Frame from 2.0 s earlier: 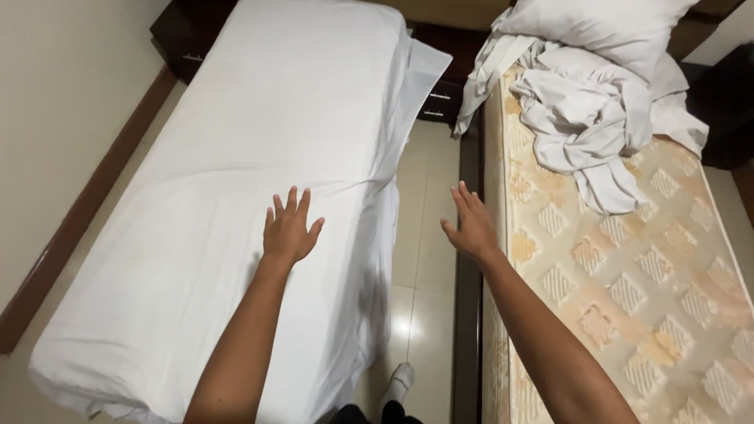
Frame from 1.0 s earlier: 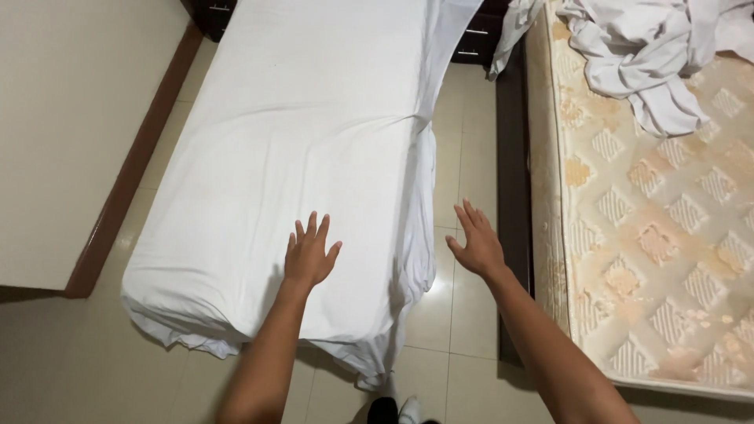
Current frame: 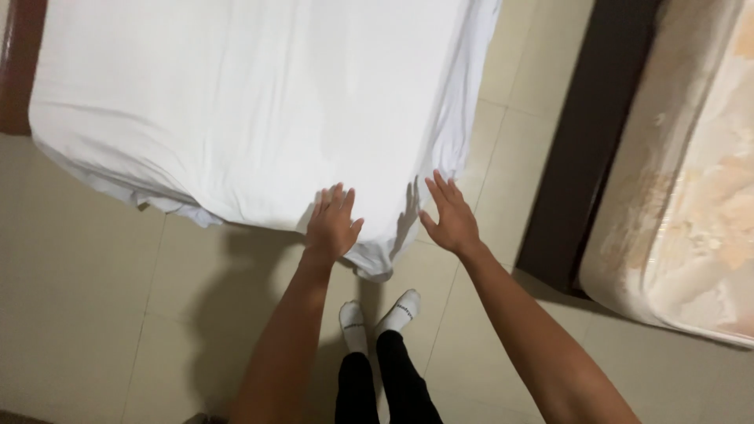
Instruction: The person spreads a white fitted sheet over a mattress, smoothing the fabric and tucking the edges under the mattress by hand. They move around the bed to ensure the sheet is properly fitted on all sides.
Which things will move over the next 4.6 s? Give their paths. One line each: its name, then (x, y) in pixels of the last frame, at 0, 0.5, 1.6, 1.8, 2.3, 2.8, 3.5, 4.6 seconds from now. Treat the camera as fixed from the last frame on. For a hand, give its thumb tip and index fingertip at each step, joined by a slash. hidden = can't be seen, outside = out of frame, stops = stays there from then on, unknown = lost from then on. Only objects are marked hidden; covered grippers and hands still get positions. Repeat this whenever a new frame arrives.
white bed sheet: (265, 106) (265, 106) (265, 106) (265, 106) (262, 152) (265, 162) (270, 180) (273, 166)
left hand: (360, 223)/(351, 190) (370, 201)/(360, 169) (368, 196)/(362, 169) (371, 198)/(365, 173) (367, 215)/(366, 199) (368, 228)/(367, 216) (375, 250)/(381, 236) (298, 229)/(291, 209)
right hand: (421, 214)/(428, 179) (379, 197)/(393, 164) (386, 186)/(390, 165) (389, 189)/(393, 169) (395, 203)/(394, 188) (390, 213)/(391, 201) (388, 245)/(382, 230) (356, 251)/(358, 231)

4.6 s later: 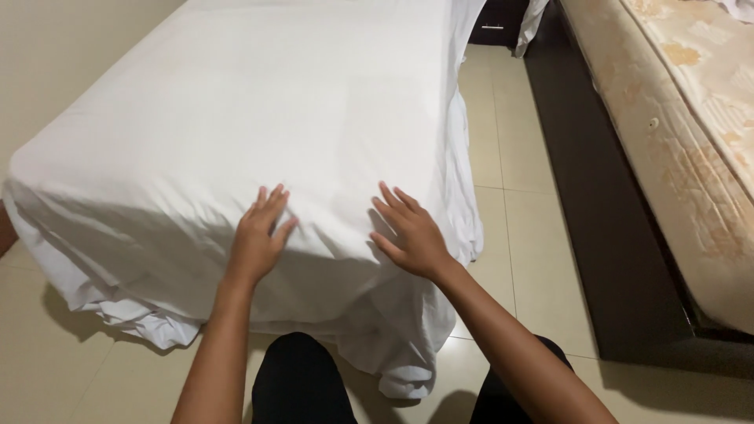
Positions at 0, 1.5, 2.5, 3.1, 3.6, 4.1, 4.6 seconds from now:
white bed sheet: (271, 147) (264, 153) (265, 152) (276, 158) (280, 157) (292, 165) (277, 167)
left hand: (295, 220)/(288, 192) (290, 232)/(297, 220) (392, 254)/(402, 241) (413, 264)/(427, 251) (416, 271)/(432, 258) (422, 274)/(433, 261) (389, 263)/(400, 237)
right hand: (373, 237)/(374, 200) (363, 254)/(361, 219) (431, 253)/(425, 233) (434, 281)/(448, 240) (460, 262)/(457, 252) (476, 268)/(474, 255) (402, 280)/(417, 235)

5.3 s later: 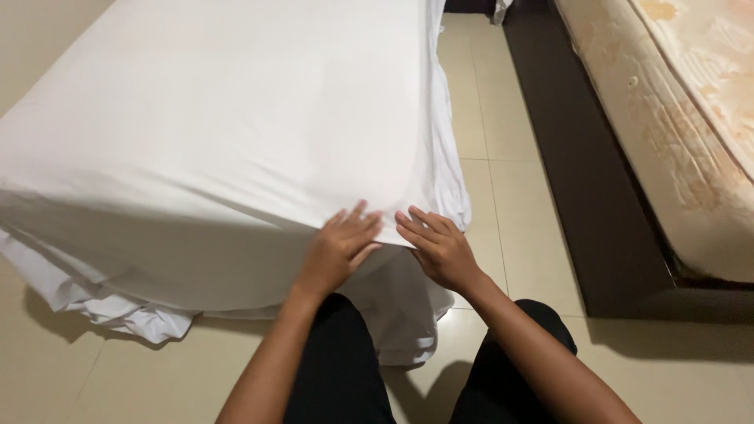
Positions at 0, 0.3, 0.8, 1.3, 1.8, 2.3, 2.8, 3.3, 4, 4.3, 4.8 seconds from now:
white bed sheet: (247, 141) (245, 140) (250, 138) (246, 139) (252, 148) (247, 134) (246, 130) (245, 107) stops
left hand: (373, 245)/(380, 225) (294, 228)/(295, 205) (288, 221)/(294, 213) (294, 226)/(296, 218) (301, 236)/(299, 221) (299, 237)/(299, 221) (300, 238)/(298, 223) (200, 162)/(194, 146) (146, 111)/(134, 90) (150, 106)/(149, 87) (130, 94)/(133, 82)
right hand: (410, 247)/(398, 228) (388, 247)/(388, 219) (368, 226)/(351, 201) (373, 226)/(354, 202) (363, 231)/(355, 202) (360, 229)/(357, 201) (347, 230)/(353, 196) (275, 159)/(286, 129) (186, 105)/(204, 81) (184, 98)/(194, 81) (159, 94)/(173, 76)

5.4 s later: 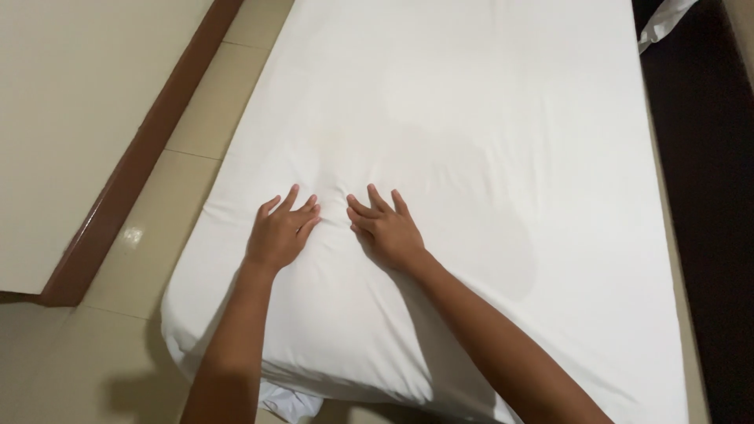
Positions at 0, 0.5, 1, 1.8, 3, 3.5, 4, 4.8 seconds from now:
white bed sheet: (424, 183) (428, 185) (430, 187) (422, 187) (426, 216) (407, 223) (404, 216) (400, 213)
left hand: (318, 220)/(318, 210) (324, 227)/(323, 199) (321, 219)/(326, 209) (307, 234)/(314, 229) (318, 263)/(315, 249) (443, 299)/(442, 259) (454, 278)/(452, 264) (585, 350)/(582, 305)
right hand: (355, 229)/(348, 212) (343, 240)/(347, 194) (348, 226)/(342, 206) (342, 237)/(337, 227) (365, 286)/(362, 258) (497, 297)/(505, 256) (535, 301)/(524, 285) (612, 354)/(631, 316)

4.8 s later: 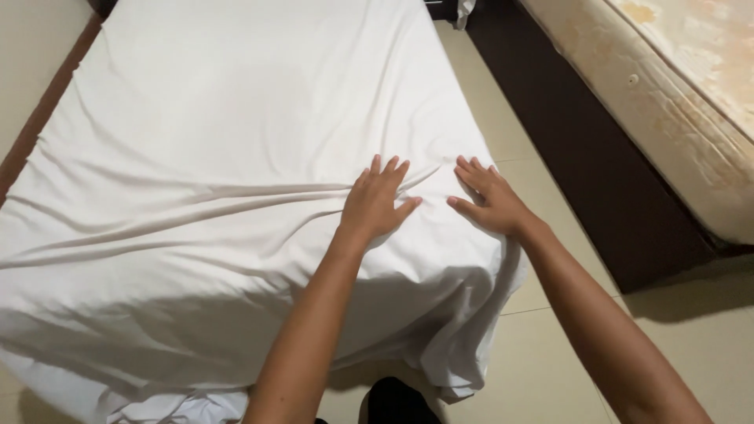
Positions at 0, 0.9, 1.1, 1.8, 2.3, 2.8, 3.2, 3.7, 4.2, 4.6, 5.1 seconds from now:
white bed sheet: (259, 171) (272, 174) (271, 178) (270, 201) (268, 211) (274, 208) (270, 205) (262, 216) (255, 207) (268, 210) (274, 213)
left hand: (419, 200)/(407, 166) (461, 242)/(457, 209) (482, 263)/(484, 223) (493, 310)/(497, 287) (360, 274)/(340, 232) (357, 273)/(338, 239) (352, 276)/(340, 253) (348, 285)/(338, 252) (341, 280)/(340, 252) (334, 275)/(338, 247) (331, 274)/(339, 250)
right hand: (450, 201)/(457, 167) (487, 236)/(490, 203) (500, 245)/(508, 208) (516, 281)/(514, 261) (416, 277)/(418, 223) (424, 267)/(408, 245) (428, 272)/(410, 258) (413, 275)/(405, 235) (411, 275)/(404, 236) (423, 265)/(406, 250) (422, 260)/(410, 250)

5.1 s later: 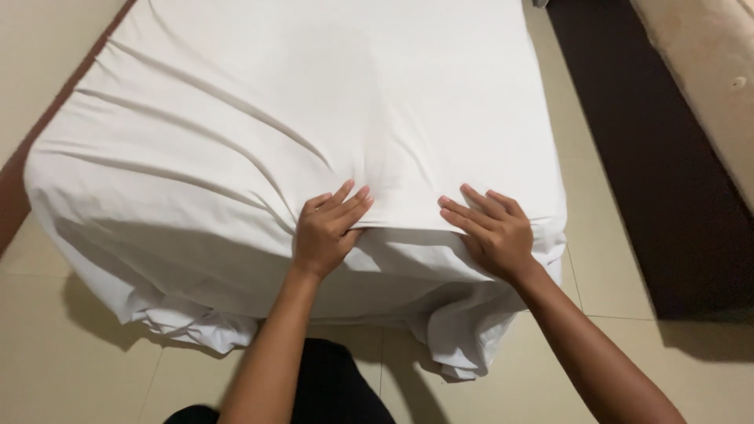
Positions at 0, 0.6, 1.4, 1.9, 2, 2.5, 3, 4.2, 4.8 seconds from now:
white bed sheet: (312, 147) (285, 139) (258, 135) (250, 130) (244, 128) (242, 133) (252, 136) (237, 144) (225, 148)
left hand: (357, 222)/(370, 199) (368, 225)/(371, 198) (342, 220)/(349, 176) (261, 200)/(267, 187) (255, 202)/(260, 195) (197, 206)/(203, 191) (131, 166)/(140, 162) (51, 179)/(57, 163) (85, 228)/(58, 184)
right hand: (453, 227)/(443, 213) (453, 220)/(448, 207) (348, 230)/(350, 186) (361, 220)/(350, 193) (360, 225)/(349, 200) (290, 232)/(294, 199) (237, 203)/(225, 181) (141, 211)/(128, 162) (144, 228)/(123, 171)

